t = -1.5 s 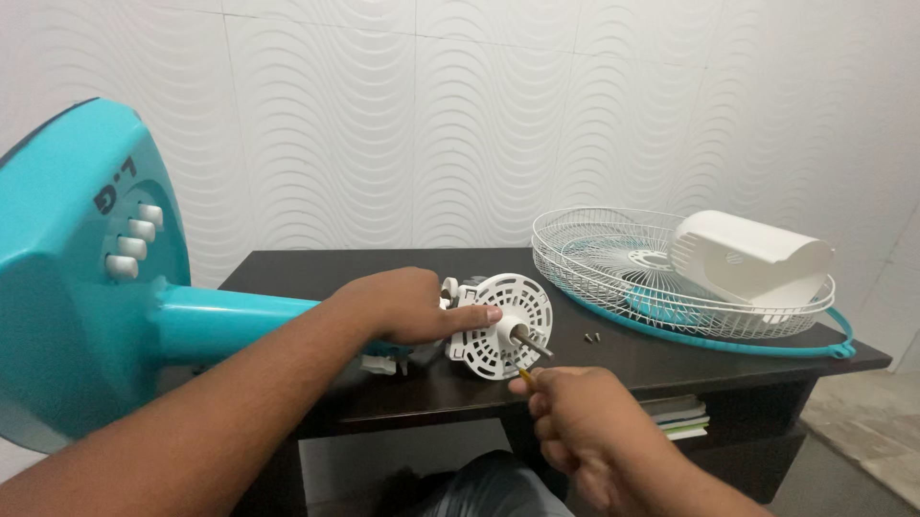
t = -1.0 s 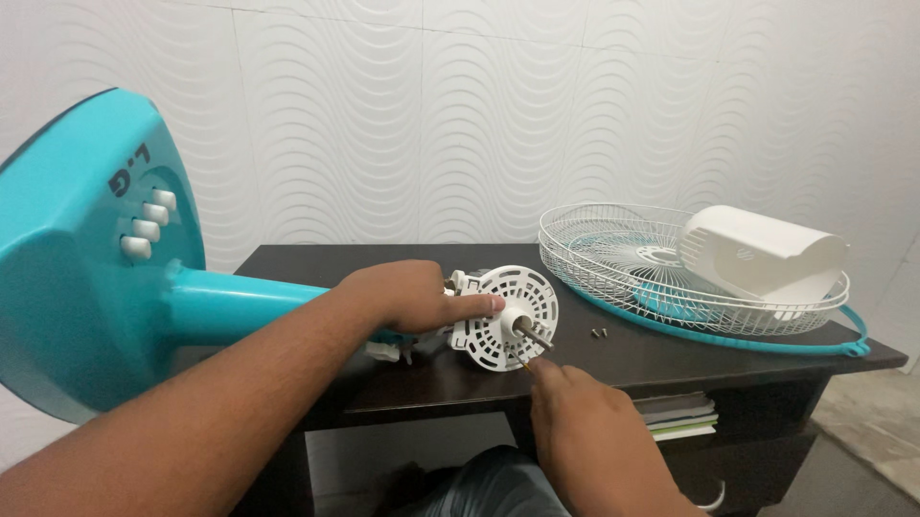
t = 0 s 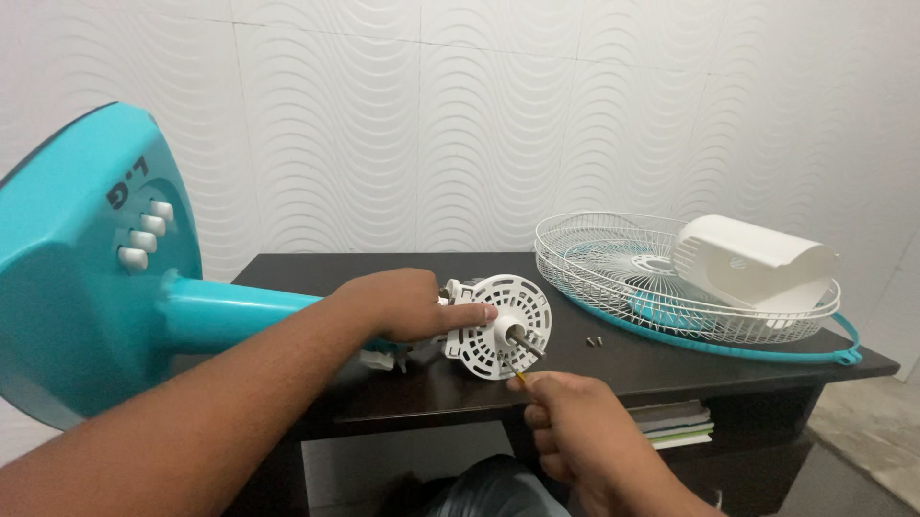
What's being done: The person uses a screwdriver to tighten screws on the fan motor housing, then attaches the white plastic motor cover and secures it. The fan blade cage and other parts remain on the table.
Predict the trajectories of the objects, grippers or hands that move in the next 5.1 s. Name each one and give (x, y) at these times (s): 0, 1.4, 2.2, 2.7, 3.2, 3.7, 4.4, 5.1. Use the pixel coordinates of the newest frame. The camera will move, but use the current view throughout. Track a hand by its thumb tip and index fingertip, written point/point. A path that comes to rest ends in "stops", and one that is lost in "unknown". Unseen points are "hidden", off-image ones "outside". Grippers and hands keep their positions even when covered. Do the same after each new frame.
teal table fan body with white motor housing: (203, 314) (201, 320) (208, 317) (208, 318) (206, 317) (209, 317) (201, 324) (215, 300)
yellow-handled screwdriver: (520, 379) (520, 376) (531, 382) (532, 383) (526, 380) (525, 378) (520, 374) (622, 375)
right hand: (541, 386)/(517, 396) (535, 382)/(513, 398) (527, 396)/(527, 368) (528, 393)/(533, 371) (531, 397)/(535, 378) (531, 391)/(535, 386) (530, 382)/(526, 401) (592, 373)/(629, 416)

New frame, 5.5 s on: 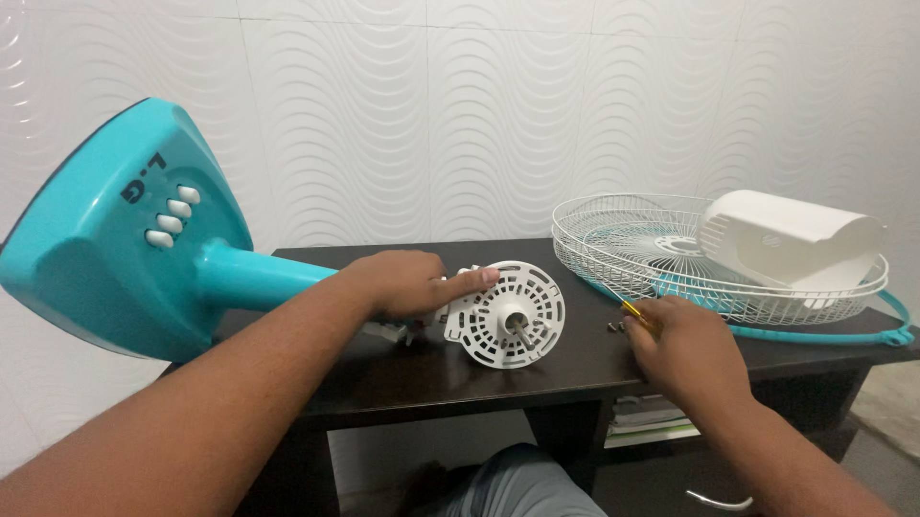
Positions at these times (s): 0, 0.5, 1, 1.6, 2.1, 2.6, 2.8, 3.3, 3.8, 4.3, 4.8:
yellow-handled screwdriver: (634, 313) (641, 310) (634, 314) (649, 308) (557, 284) (543, 282) stops
right hand: (630, 323)/(638, 311) (632, 328)/(642, 318) (624, 328)/(633, 315) (629, 314)/(642, 324) (531, 300)/(540, 298) (523, 295)/(529, 291) (525, 297)/(533, 289) (523, 295)/(536, 290) (529, 299)/(542, 295) (525, 300)/(532, 291) (527, 296)/(555, 297)

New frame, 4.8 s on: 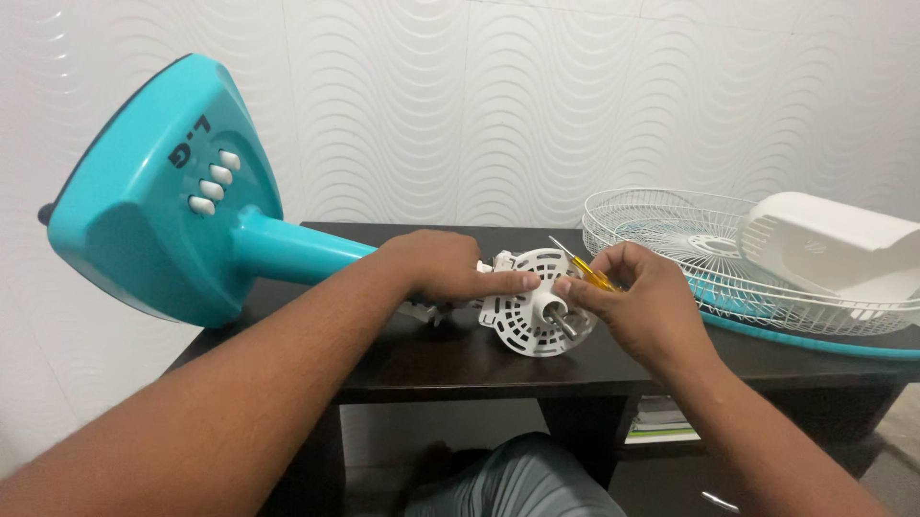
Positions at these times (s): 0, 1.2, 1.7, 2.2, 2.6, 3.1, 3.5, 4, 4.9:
yellow-handled screwdriver: (586, 270) (622, 295) (611, 295) (594, 290) (596, 285) (612, 295) (605, 294) (614, 289) (615, 299)
right hand: (563, 285)/(591, 289) (614, 313)/(622, 298) (599, 313)/(616, 300) (592, 290)/(615, 271) (606, 291)/(625, 296) (605, 301)/(624, 297) (634, 269)/(643, 319) (605, 300)/(633, 292) (610, 317)/(643, 303)

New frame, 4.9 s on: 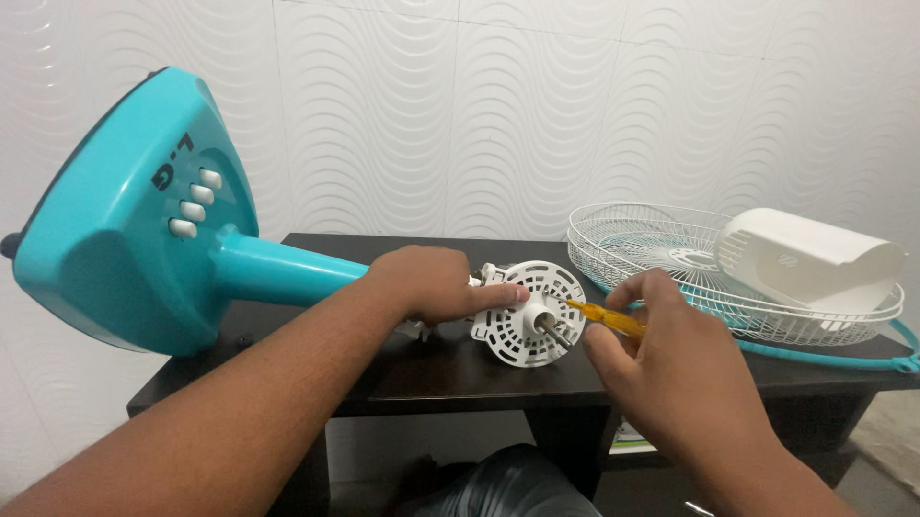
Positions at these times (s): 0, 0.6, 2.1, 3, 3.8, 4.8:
right hand: (594, 332)/(626, 318) (612, 320)/(641, 296) (618, 312)/(636, 332) (606, 308)/(638, 318) (596, 308)/(626, 322) (598, 335)/(622, 337)

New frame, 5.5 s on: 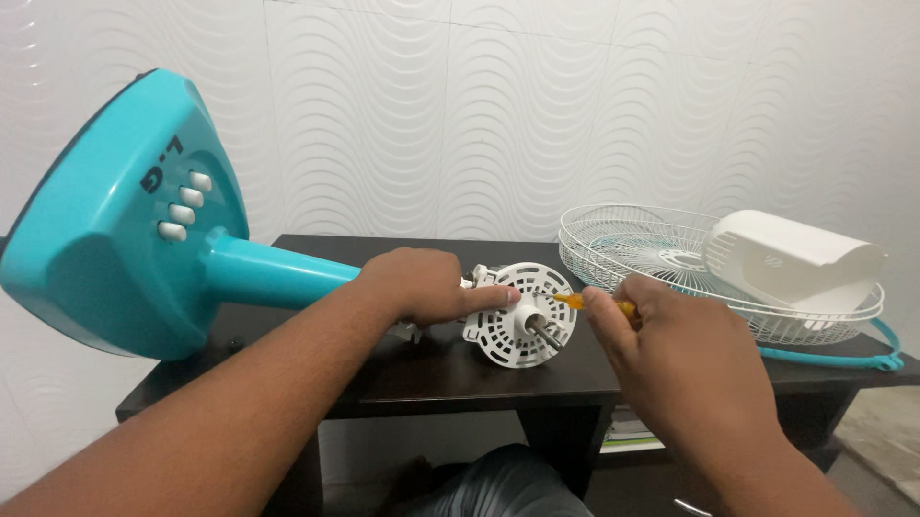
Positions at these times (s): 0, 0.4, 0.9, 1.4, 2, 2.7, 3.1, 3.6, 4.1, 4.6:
yellow-handled screwdriver: (578, 302) (586, 307) (586, 309) (573, 308) (555, 310) stops
left hand: (518, 305)/(432, 329) (517, 305)/(434, 323) (518, 303)/(431, 327) (517, 304)/(433, 325) (513, 311)/(429, 322) (515, 309)/(428, 322) (513, 309)/(426, 321) (511, 305)/(428, 316) (504, 349)/(423, 322) (491, 362)/(423, 319)
right hand: (592, 303)/(628, 343) (593, 319)/(619, 322) (574, 324)/(597, 305) (573, 305)/(596, 330) (562, 327)/(579, 347) (573, 330)/(584, 326) (568, 309)/(567, 325) (561, 315)/(566, 322) (559, 305)/(559, 323) (570, 307)/(547, 316)

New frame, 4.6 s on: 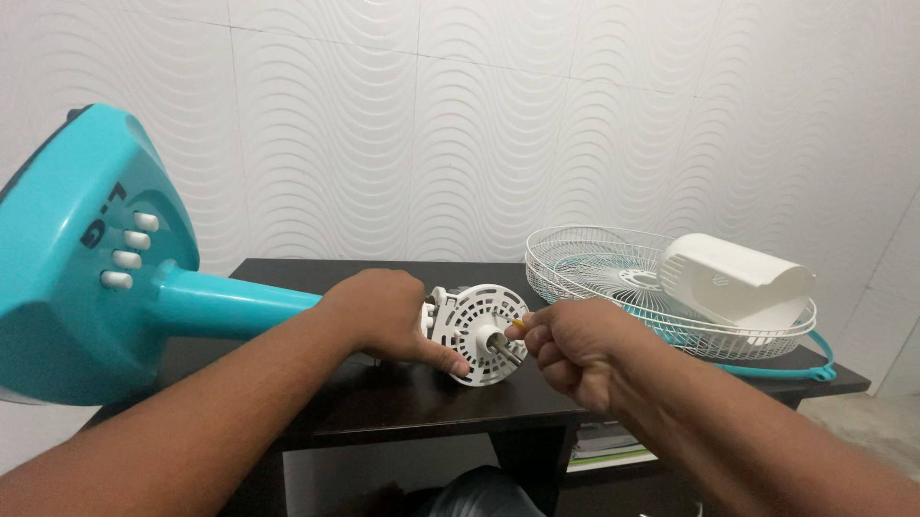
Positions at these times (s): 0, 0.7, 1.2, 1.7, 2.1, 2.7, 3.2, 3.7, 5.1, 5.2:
yellow-handled screwdriver: (519, 325) (579, 319) (602, 340) (598, 337) (605, 334) (604, 337) (602, 334) (607, 330) (507, 315) (504, 313)
left hand: (458, 383)/(392, 342) (463, 370)/(388, 350) (460, 367)/(396, 354) (460, 367)/(409, 347) (466, 348)/(405, 341) (438, 346)/(416, 330) (445, 322)/(421, 321) (449, 305)/(429, 311) stops
right hand: (533, 325)/(512, 335) (584, 323)/(568, 336) (582, 348)/(590, 342) (584, 351)/(599, 353) (590, 349)/(606, 353) (586, 352)/(598, 354) (583, 352)/(599, 356) (585, 356)/(593, 351) (465, 340)/(478, 334) (466, 342)/(477, 337)

